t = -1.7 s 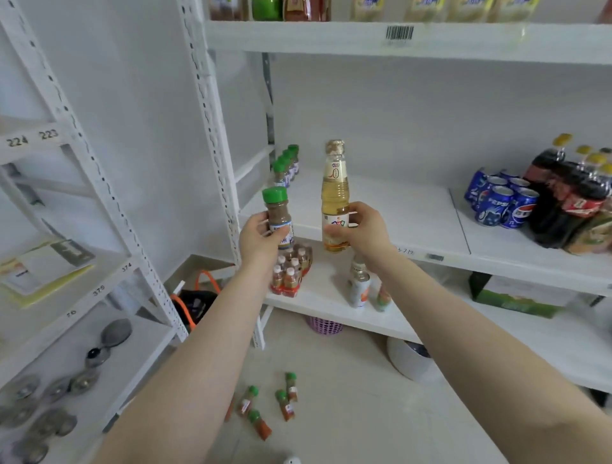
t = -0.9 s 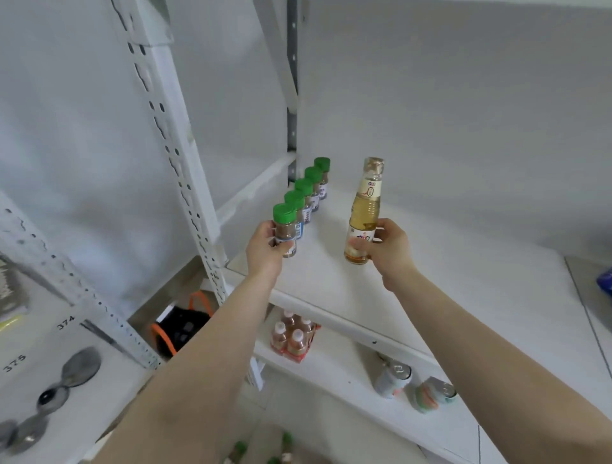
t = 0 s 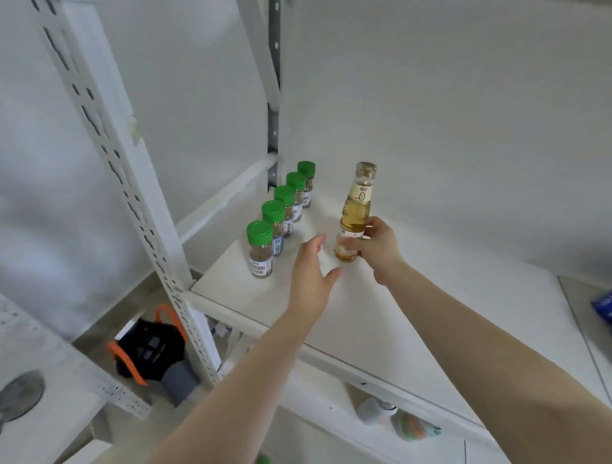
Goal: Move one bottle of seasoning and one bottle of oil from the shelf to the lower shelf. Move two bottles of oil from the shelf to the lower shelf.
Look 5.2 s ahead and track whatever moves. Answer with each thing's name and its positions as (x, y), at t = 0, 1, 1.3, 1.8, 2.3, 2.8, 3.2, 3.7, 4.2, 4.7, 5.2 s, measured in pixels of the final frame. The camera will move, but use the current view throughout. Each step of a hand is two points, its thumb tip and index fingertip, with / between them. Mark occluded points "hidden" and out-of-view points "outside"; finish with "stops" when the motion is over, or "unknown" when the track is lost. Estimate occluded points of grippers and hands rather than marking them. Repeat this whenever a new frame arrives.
clear bottle of yellow oil: (356, 211) (339, 191) (338, 189) (338, 184) (339, 187) (339, 187) (339, 187) hidden hidden hidden hidden
left hand: (341, 270)/(325, 238) (336, 226)/(330, 208) (334, 221)/(327, 203) (330, 212)/(322, 199) (336, 228)/(319, 209) (300, 354)/(295, 305) outside unknown
right hand: (340, 241)/(352, 227) (342, 175)/(345, 168) (340, 172)/(345, 166) (341, 168)/(346, 162) (355, 181)/(369, 167) (336, 349)/(343, 307) outside unknown

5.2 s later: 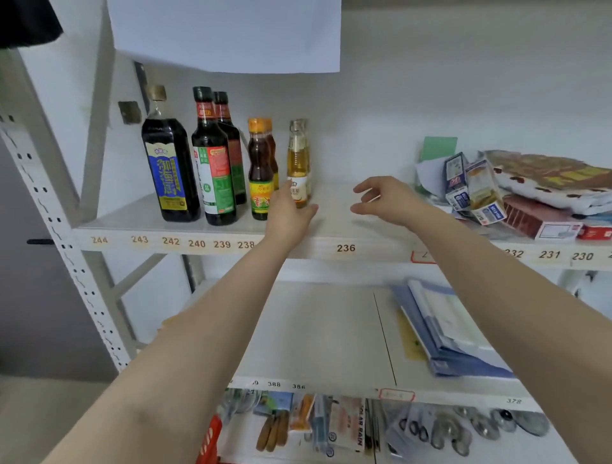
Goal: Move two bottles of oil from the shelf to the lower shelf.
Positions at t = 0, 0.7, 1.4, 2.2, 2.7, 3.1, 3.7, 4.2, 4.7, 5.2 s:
clear bottle of yellow oil: (297, 165) (297, 161) (305, 172) (262, 192) (256, 198) (261, 195) (291, 232) outside hidden hidden
clear bottle of yellow oil: hidden (310, 145) (310, 145) (303, 162) (302, 161) (309, 157) (383, 198) outside hidden hidden
left hand: (314, 203)/(294, 183) (307, 183)/(289, 182) (316, 192)/(304, 189) (279, 209)/(274, 214) (271, 216)/(266, 218) (277, 216)/(272, 220) (309, 255)/(308, 258) outside unknown
right hand: (348, 208)/(354, 195) (344, 196)/(346, 187) (339, 192)/(342, 184) (297, 172)/(313, 161) (295, 179)/(309, 171) (301, 177)/(312, 172) (375, 223)/(377, 218) outside unknown

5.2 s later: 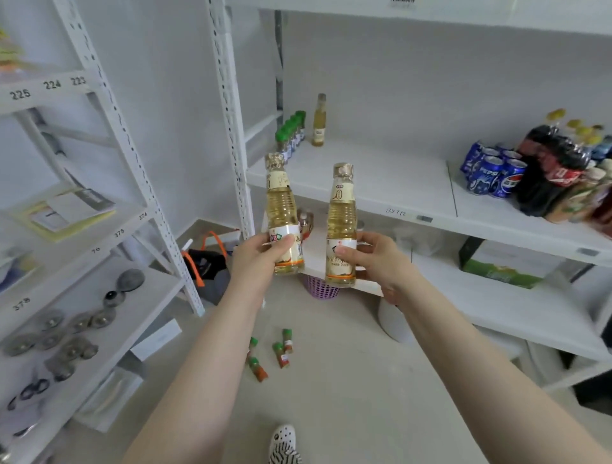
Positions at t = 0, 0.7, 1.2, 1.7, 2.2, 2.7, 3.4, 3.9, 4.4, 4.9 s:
clear bottle of yellow oil: (282, 214) (308, 147) (315, 138) (317, 139) (316, 137) (319, 121) stops
clear bottle of yellow oil: (341, 226) (351, 144) (351, 136) (345, 141) (342, 139) (322, 135) (312, 130) stops
left hand: (293, 237)/(292, 234) (317, 147)/(315, 149) (324, 138)/(318, 133) (320, 141)/(317, 131) (321, 140)/(315, 133) (305, 141)/(303, 142) (319, 110)/(316, 102) (318, 109)/(314, 102) (318, 110)/(313, 102) (311, 106)/(304, 92)
right hand: (335, 250)/(337, 241) (345, 160)/(349, 158) (345, 150)/(351, 146) (338, 152)/(343, 149) (336, 151)/(342, 146) (316, 149)/(324, 142) (307, 144)/(315, 142) (308, 144)/(317, 145) (307, 143)/(317, 144) (318, 146)/(326, 144)

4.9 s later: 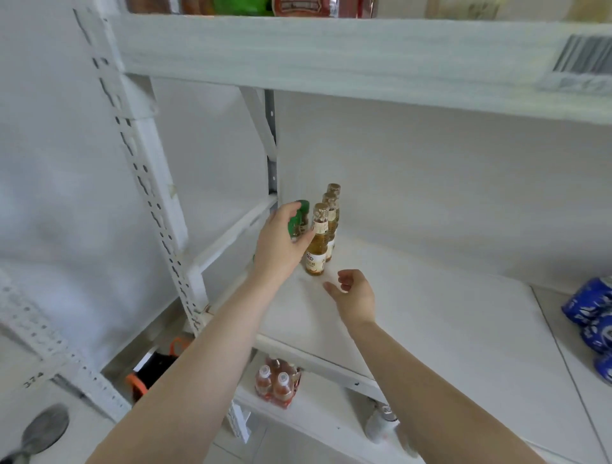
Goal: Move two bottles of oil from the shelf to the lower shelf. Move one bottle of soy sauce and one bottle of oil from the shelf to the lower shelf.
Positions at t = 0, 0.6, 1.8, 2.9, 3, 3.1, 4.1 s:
left hand: (312, 231)/(300, 204) outside unknown
right hand: (325, 284)/(339, 276) outside unknown

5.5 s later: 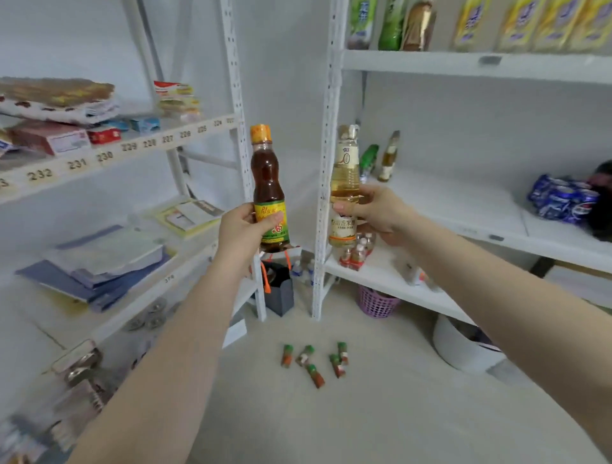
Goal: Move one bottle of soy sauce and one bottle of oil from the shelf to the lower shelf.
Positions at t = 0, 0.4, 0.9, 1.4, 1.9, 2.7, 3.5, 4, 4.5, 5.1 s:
clear bottle of yellow oil: (345, 186) (438, 194) (460, 167) (459, 158) (443, 165) (412, 169) (387, 161) stops
small dark bottle with orange cap: (268, 188) (379, 190) (409, 160) (419, 156) (415, 161) stops
left hand: (282, 215)/(276, 207) (384, 212)/(378, 204) (412, 178)/(405, 172) (422, 172)/(415, 166) (417, 175)/(411, 169) (405, 148)/(397, 145) (394, 146)/(392, 138) (392, 146)/(390, 138) (390, 146)/(390, 137) (390, 152)/(385, 141)
right hand: (333, 208)/(335, 196) (426, 211)/(427, 201) (449, 180)/(452, 173) (452, 168)/(452, 163) (436, 174)/(437, 169) (406, 177)/(408, 171) (381, 178)/(388, 176) (380, 177)/(387, 176) (379, 177)/(387, 177) (396, 175)/(402, 171)

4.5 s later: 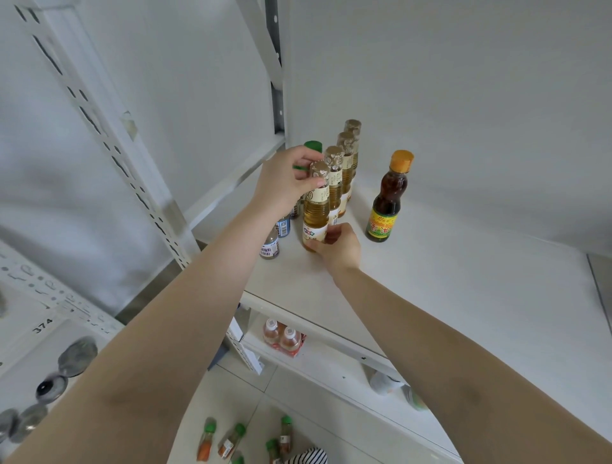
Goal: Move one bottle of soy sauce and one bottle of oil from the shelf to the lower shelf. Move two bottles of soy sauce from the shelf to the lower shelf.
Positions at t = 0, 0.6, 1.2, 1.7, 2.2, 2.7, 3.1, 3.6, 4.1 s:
left hand: (323, 182)/(323, 157) (303, 226)/(293, 189) outside unknown
right hand: (307, 240)/(327, 232) (334, 264)/(353, 242) outside unknown

